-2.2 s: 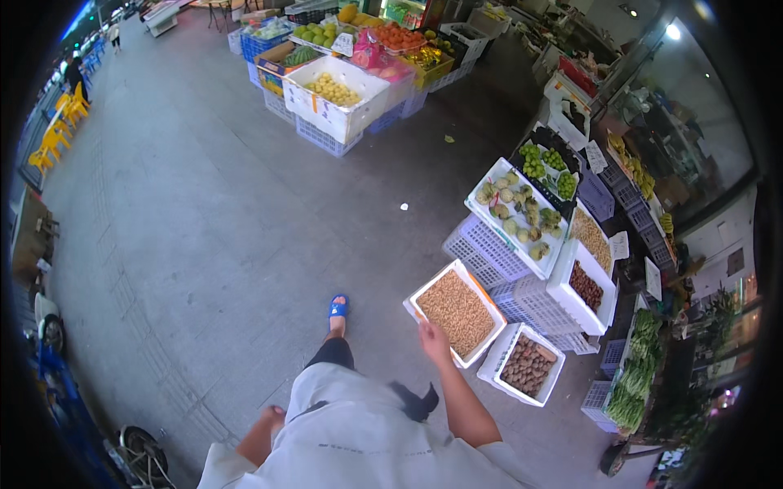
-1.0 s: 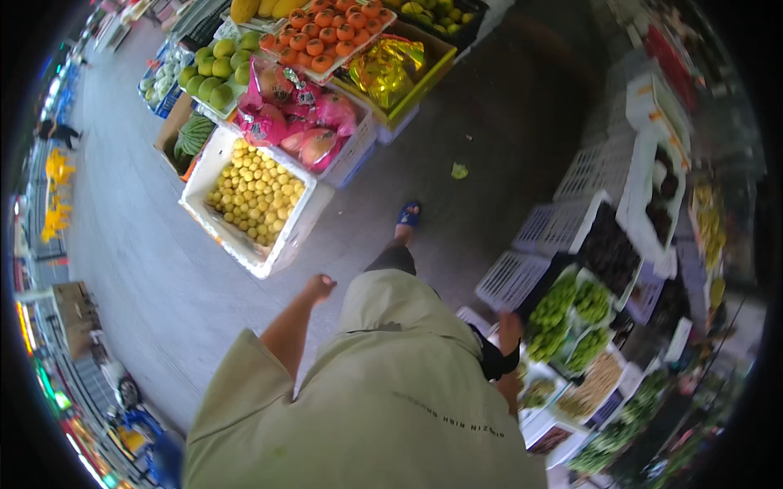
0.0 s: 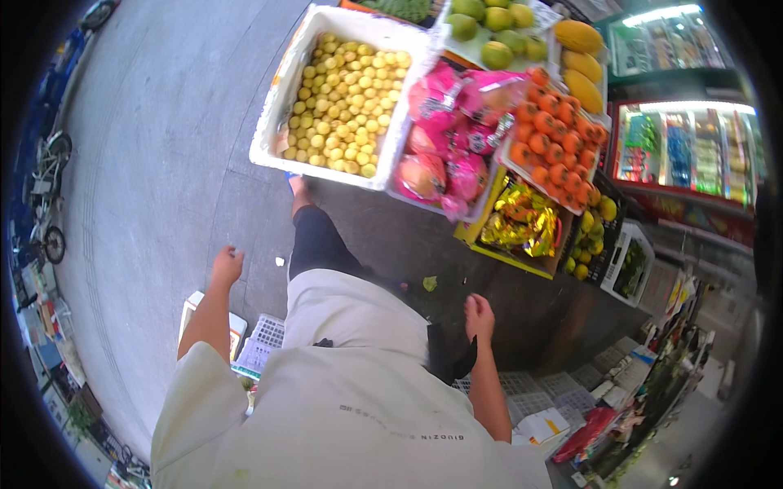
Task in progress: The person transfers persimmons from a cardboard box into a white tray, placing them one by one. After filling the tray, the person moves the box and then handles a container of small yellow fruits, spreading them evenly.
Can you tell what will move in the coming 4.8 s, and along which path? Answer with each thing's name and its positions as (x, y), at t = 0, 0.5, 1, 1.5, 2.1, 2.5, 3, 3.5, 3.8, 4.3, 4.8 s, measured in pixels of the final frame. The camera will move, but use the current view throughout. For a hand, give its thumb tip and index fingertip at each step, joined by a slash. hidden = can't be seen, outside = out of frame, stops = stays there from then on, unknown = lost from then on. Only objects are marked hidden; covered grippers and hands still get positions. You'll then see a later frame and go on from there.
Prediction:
white foam box: (344, 98) (349, 107) (350, 109) (343, 107) (341, 91) (343, 87) (344, 93) (342, 100) (344, 112) stops
pile of small yellow fruits: (344, 105) (339, 102) (345, 104) (343, 106) (340, 96) (341, 93) (344, 97) (341, 104) (345, 113) (347, 118) (344, 121)
left hand: (241, 252)/(232, 249) (268, 161)/(262, 161) (259, 164)/(254, 165) (251, 163)/(241, 164) (250, 139)/(248, 145) (249, 136)/(241, 144) (255, 146)/(243, 157) (251, 161)/(232, 167) (258, 173)/(251, 177) (263, 178)/(250, 182) (266, 175)/(256, 178)
right hand: (469, 299)/(470, 296) (337, 212)/(341, 195) (332, 216)/(334, 198) (319, 204)/(323, 197) (317, 210)/(318, 206) (328, 207)/(326, 202) (335, 214)/(335, 204) (333, 216)/(331, 200) (337, 223)/(335, 209) (337, 220)/(336, 211) (357, 176)/(362, 191)

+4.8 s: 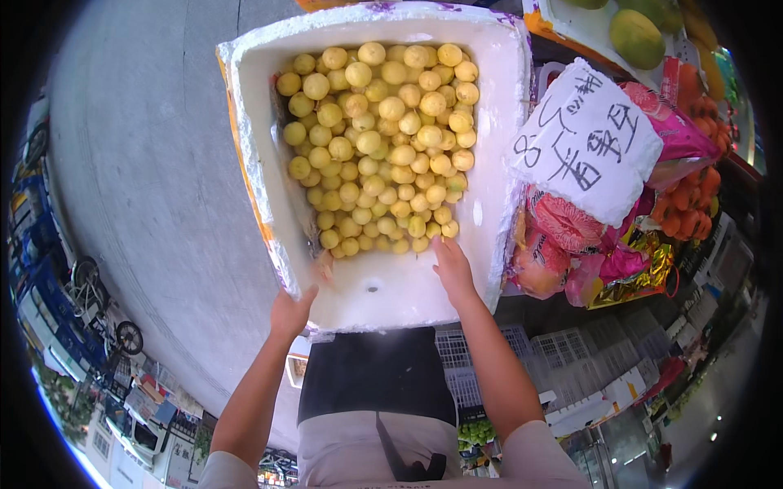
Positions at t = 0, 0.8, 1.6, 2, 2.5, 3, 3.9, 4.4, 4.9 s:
pile of small yellow fruits: (379, 144) (386, 149) (385, 137) (375, 119) (385, 145) (383, 139) (379, 175) (381, 154) (387, 174)
left hand: (314, 289)/(301, 283) (329, 235)/(332, 243) (345, 166)/(382, 164) (303, 108)/(302, 98) (348, 70)/(320, 69) (364, 172)/(346, 132) (365, 98)/(344, 91) (384, 273)/(378, 249) (350, 91)/(325, 71)
right hand: (433, 242)/(441, 240) (466, 213)/(438, 221) (457, 170)/(431, 163) (445, 139)/(468, 124) (436, 56)/(455, 48) (378, 174)/(395, 143) (350, 85)/(390, 58) (345, 241)/(352, 218) (416, 62)/(441, 48)

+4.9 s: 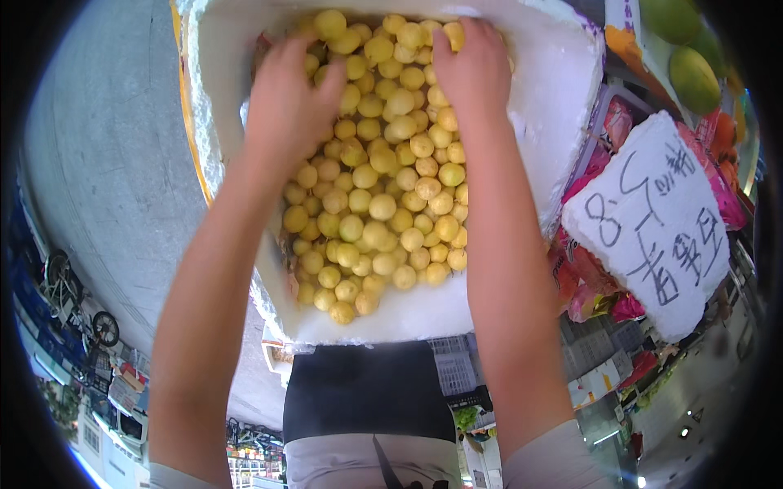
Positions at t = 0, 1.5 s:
pile of small yellow fruits: (379, 165) (374, 192)
left hand: (344, 64)/(310, 37) (355, 127)/(354, 140)
right hand: (430, 34)/(461, 20) (348, 133)/(380, 134)

